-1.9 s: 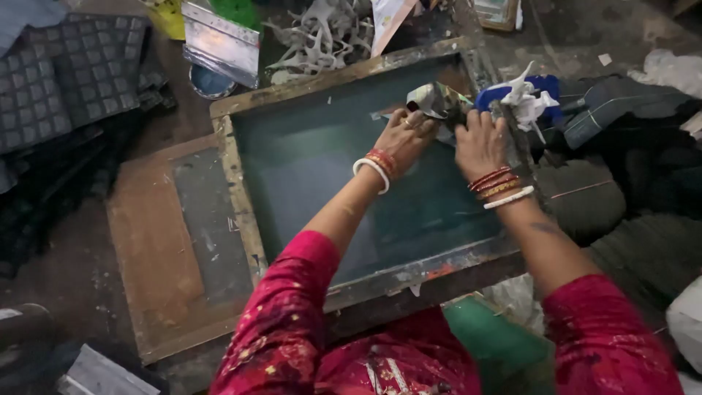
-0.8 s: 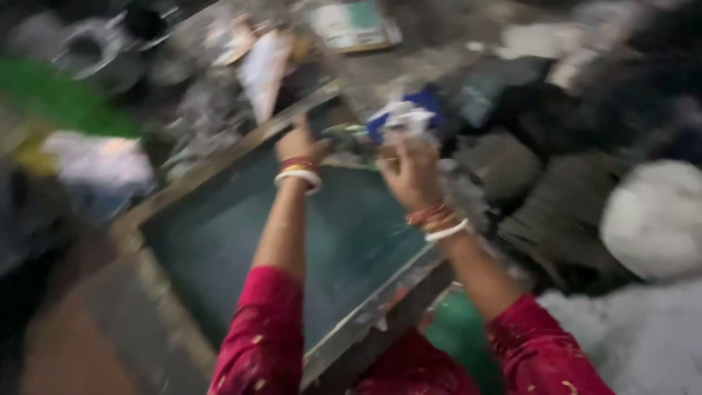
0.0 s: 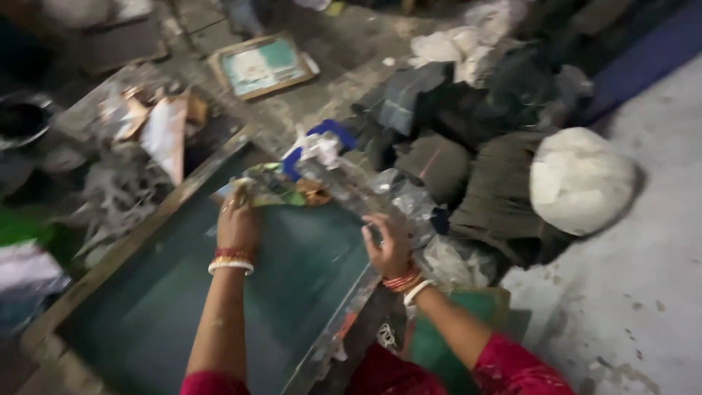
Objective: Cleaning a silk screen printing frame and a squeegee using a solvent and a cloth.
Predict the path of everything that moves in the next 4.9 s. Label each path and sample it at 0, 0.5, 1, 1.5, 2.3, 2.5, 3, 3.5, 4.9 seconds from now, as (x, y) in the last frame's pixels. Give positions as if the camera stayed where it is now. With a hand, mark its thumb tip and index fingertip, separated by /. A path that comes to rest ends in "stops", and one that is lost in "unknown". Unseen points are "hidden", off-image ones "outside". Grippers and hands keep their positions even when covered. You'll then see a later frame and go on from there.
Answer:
crumpled colored paper with brown tape: (279, 187) (304, 181) (305, 180) (312, 176) (326, 183) (325, 184) (327, 179) (334, 179) (331, 190)
left hand: (252, 205)/(252, 186) (267, 171)/(267, 173) (274, 168)/(268, 175) (280, 171)/(277, 169) (346, 209)/(345, 202) (336, 211)/(337, 204) (326, 194)/(292, 194) (281, 172)/(281, 178) (297, 193)/(304, 187)
right hand: (365, 227)/(367, 216) (382, 223)/(382, 218) (385, 221)/(383, 216) stops

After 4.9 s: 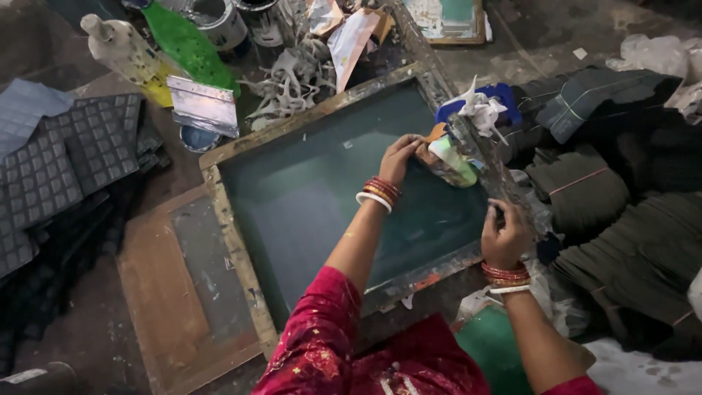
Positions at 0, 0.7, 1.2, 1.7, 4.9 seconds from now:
crumpled colored paper with brown tape: (448, 157) (446, 191) (449, 200) (448, 192) hidden
bunch of white cloth scraps: (292, 79) (292, 79) (292, 79) (292, 79) (269, 25)
left hand: (416, 144)/(424, 142) (439, 207)/(442, 196) (432, 208)/(436, 204) (430, 212)/(427, 202) (262, 361)/(257, 360)
right hand: (492, 206)/(492, 201) (440, 161)/(423, 149) (463, 194)/(459, 183) (450, 214)/(443, 202) outside

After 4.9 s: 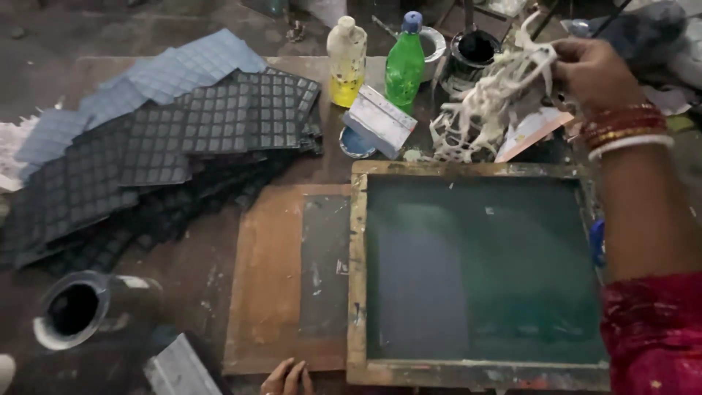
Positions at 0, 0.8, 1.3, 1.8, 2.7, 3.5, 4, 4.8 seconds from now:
bunch of white cloth scraps: (502, 86) (421, 279) (430, 268) (430, 241) (447, 239) (422, 264) (441, 271) (479, 293)
left hand: (302, 369)/(299, 365) (298, 383)/(293, 378) (298, 384)/(293, 378) (302, 380)/(295, 376) outside (367, 369)/(342, 354) (370, 373)/(337, 355) (361, 149)/(345, 140)
right hand: (541, 61)/(532, 59) (433, 280)/(421, 264) (431, 287)/(420, 271) (429, 250)/(427, 230) (454, 251)/(446, 242) (424, 270)/(421, 262) (442, 289)/(440, 273) (498, 306)/(490, 287)

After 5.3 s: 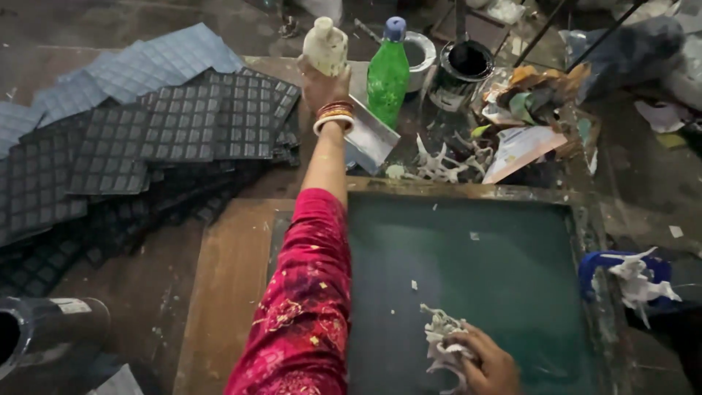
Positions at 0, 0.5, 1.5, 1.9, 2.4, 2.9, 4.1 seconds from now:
bunch of white cloth scraps: (448, 345) (439, 331) (425, 339) (416, 336) (413, 338) (411, 336) (470, 302)
plastic bottle of yellow solvent: (326, 55) (279, 179) (312, 388) (324, 364) (326, 352) (322, 347) (240, 305)
left hand: (348, 68)/(299, 59) (301, 194)/(243, 151) (336, 393)/(347, 337) (354, 354)/(377, 328) (353, 357)/(379, 330) (350, 359)/(372, 333) (269, 335)/(188, 303)
right hand: (467, 359)/(455, 340) (455, 328)/(438, 311) (427, 336)/(419, 308) (419, 326)/(410, 303) (417, 332)/(403, 309) (415, 331)/(401, 308) (487, 295)/(471, 272)

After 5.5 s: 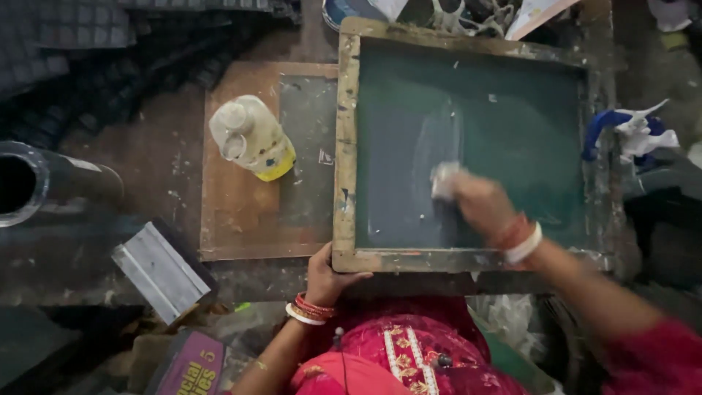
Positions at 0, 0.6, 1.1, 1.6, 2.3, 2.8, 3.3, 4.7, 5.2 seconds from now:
bunch of white cloth scraps: (445, 181) (448, 180) (412, 149) (410, 207) (378, 109) (370, 114) (425, 219) (399, 204) (424, 162)
right hand: (458, 186)/(443, 180) (453, 189)/(445, 173) (420, 149)/(413, 129) (429, 203)/(404, 196) (388, 124)/(373, 117) (381, 140)/(367, 128) (442, 239)/(425, 243) (419, 214)/(401, 206) (456, 197)/(422, 187)

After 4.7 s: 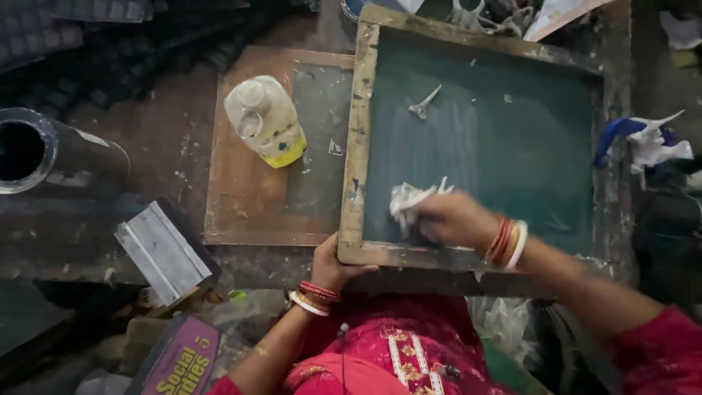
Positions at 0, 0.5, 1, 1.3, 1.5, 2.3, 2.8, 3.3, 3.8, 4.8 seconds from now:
bunch of white cloth scraps: (410, 204) (438, 164) (450, 103) (464, 175) (467, 106) (462, 134) (440, 144) (397, 149) (389, 159) (486, 218)
wooden silk screen frame with green mesh: (483, 145) (486, 147) (486, 147) (490, 150) (489, 148) (493, 154) (494, 159) (491, 154) (490, 152) (491, 158)
right hand: (430, 216)/(412, 206) (468, 203)/(434, 189) (474, 145)/(463, 140) (474, 196)/(463, 195) (472, 140)/(459, 134) (469, 132)/(464, 118) (445, 151)/(427, 145) (413, 157)/(393, 155) (403, 163)/(387, 164) (506, 216)/(486, 207)

